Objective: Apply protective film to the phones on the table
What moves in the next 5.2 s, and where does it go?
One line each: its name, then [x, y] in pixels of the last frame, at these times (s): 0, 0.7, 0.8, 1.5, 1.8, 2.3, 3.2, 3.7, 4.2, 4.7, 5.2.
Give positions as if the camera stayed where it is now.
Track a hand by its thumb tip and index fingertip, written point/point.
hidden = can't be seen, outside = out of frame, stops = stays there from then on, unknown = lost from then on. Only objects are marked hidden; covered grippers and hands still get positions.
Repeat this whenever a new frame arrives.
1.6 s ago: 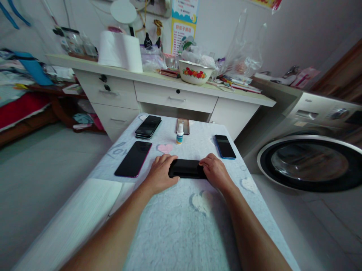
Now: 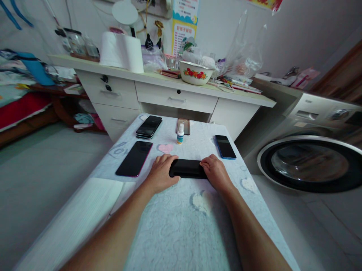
right hand: [203, 163]/[200, 164] [203, 169]/[198, 171] [202, 168]/[198, 169] [202, 165]/[198, 166] [202, 164]/[198, 166] [201, 160]/[198, 162] [202, 174]/[197, 178] [201, 178]/[197, 182] [202, 169]/[198, 170] [203, 161]/[201, 162] [204, 159]/[202, 161]

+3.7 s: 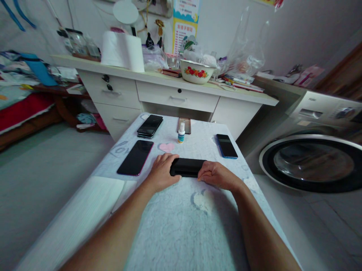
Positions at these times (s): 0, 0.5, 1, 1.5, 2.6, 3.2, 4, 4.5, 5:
right hand: [202, 177]/[198, 181] [203, 168]/[199, 170] [205, 160]/[202, 161] [206, 159]/[203, 160] [205, 175]/[203, 177] [204, 174]/[203, 174] [204, 161]/[202, 162] [205, 158]/[203, 159] [203, 157]/[201, 158]

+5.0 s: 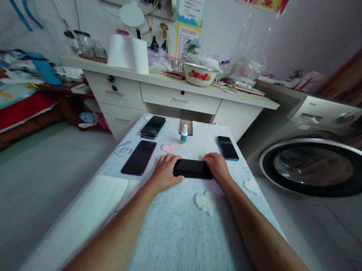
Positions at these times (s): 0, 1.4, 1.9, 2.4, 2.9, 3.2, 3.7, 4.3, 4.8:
right hand: [206, 159]/[203, 160] [201, 165]/[197, 167] [202, 175]/[198, 178] [200, 177]/[199, 179] [202, 163]/[199, 165] [202, 160]/[200, 162] [197, 165]/[195, 167] [197, 178]/[195, 180] [197, 166]/[194, 167]

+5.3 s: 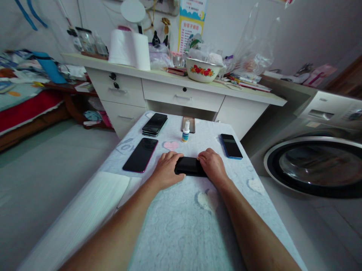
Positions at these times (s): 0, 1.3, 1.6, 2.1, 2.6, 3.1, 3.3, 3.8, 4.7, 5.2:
right hand: [200, 158]/[198, 159] [196, 166]/[194, 168] [196, 169]/[194, 170] [195, 167]/[193, 168] [194, 164]/[192, 165] [197, 160]/[194, 161] stops

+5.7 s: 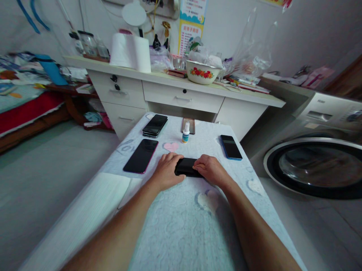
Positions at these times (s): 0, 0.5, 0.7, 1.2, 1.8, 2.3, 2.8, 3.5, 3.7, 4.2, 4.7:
right hand: [196, 167]/[194, 168] [195, 171]/[192, 173] [194, 172]/[192, 175] [193, 176]/[190, 179] [193, 175]/[191, 176] [194, 171]/[192, 172] [194, 171]/[192, 172] [194, 171]/[192, 172] [194, 171]/[192, 172] [195, 165]/[193, 166] [199, 161]/[197, 162]

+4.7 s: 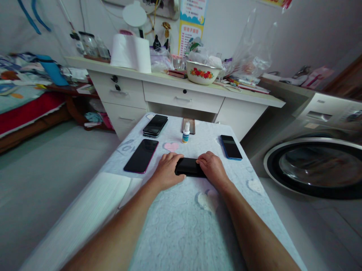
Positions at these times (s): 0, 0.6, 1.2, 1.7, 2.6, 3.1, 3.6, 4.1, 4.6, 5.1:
left hand: [182, 175]/[184, 158] [183, 175]/[184, 158] [182, 174]/[184, 158] [182, 175]/[184, 158] [180, 174]/[183, 155] [169, 165]/[173, 146] [167, 162]/[171, 145] stops
right hand: [199, 161]/[197, 162] [195, 165]/[194, 167] [194, 173]/[192, 175] [195, 168]/[192, 169] [193, 158]/[192, 159] [183, 156]/[183, 157] [179, 155]/[179, 158] [180, 156]/[179, 158] [176, 159]/[174, 163] [178, 156]/[177, 159]

